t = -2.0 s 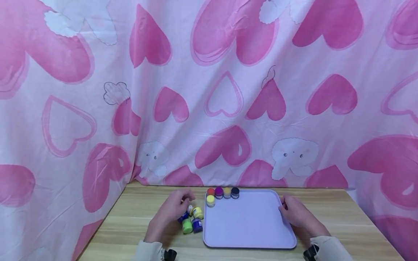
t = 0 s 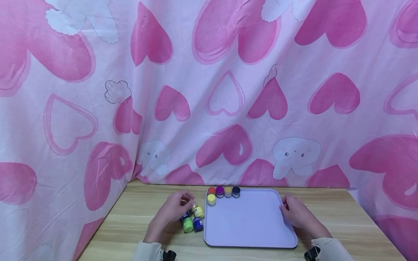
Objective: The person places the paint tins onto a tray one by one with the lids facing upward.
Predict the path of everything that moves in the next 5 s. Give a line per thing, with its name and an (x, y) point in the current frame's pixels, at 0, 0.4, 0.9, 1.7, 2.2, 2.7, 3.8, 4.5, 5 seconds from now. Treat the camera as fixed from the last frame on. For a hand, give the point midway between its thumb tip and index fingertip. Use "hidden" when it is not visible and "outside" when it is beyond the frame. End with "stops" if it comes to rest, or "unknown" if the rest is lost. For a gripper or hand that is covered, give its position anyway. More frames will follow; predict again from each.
ochre paint tin: (193, 207) (193, 206) (193, 206) (202, 195) (209, 195) (218, 193) (220, 200) stops
left hand: (194, 203) (194, 203) (194, 201) (202, 194) (211, 194) (220, 195) (221, 203) (220, 200) (212, 201)

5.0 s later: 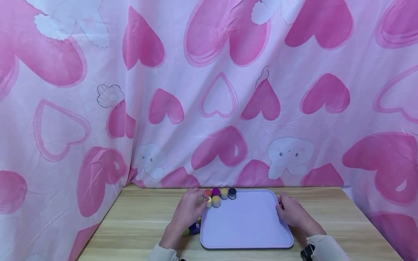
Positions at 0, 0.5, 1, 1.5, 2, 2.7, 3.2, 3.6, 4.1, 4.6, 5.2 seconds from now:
yellow paint tin: (196, 216) (196, 216) (196, 216) (196, 216) (191, 214) (192, 211) (196, 205) (198, 201) (208, 198) (217, 196) (224, 196)
left hand: (208, 203) (200, 207) (200, 210) (197, 215) (194, 218) (197, 214) (199, 205) (201, 202) (211, 200) (220, 197) (227, 198)

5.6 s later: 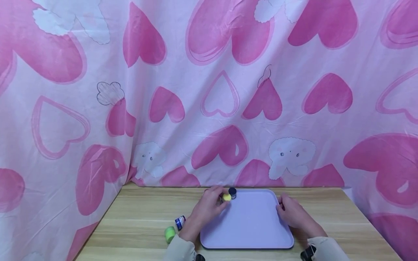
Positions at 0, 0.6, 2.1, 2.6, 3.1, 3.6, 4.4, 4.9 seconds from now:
left hand: (229, 200) (229, 202) (225, 200) (213, 203) (202, 209) (193, 218) (198, 226) (200, 229)

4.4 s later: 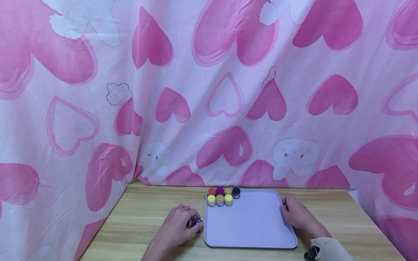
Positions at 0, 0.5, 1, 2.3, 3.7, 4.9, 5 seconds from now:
dark indigo paint tin: (197, 224) (197, 224) (202, 218) (224, 205) (237, 198) stops
left hand: (202, 225) (204, 227) (207, 221) (228, 207) (241, 198) (236, 201) (236, 201)

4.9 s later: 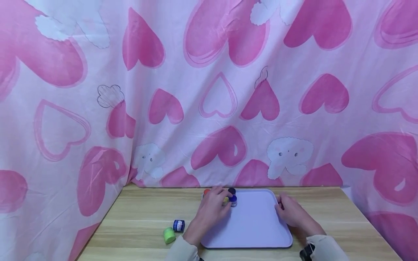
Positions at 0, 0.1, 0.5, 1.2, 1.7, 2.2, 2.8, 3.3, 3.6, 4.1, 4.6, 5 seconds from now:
blue paint tin: (179, 225) (179, 225) (179, 225) (179, 225) (179, 225) (179, 225) (177, 226) (182, 222) (187, 218) (193, 214) (201, 210) (204, 209)
left hand: (231, 201) (231, 201) (224, 206) (208, 212) (195, 221) (190, 225) (184, 229) (190, 225) (193, 222) (198, 216) (206, 212) (207, 213)

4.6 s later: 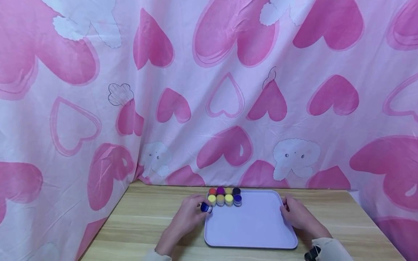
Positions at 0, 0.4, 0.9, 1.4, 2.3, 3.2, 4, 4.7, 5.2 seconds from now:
lime green paint tin: hidden hidden hidden hidden hidden hidden (175, 231) (187, 227) (197, 222)
left hand: (211, 211) (212, 212) (215, 212) (217, 211) (214, 212) (190, 227) (184, 236) (194, 230) (203, 224)

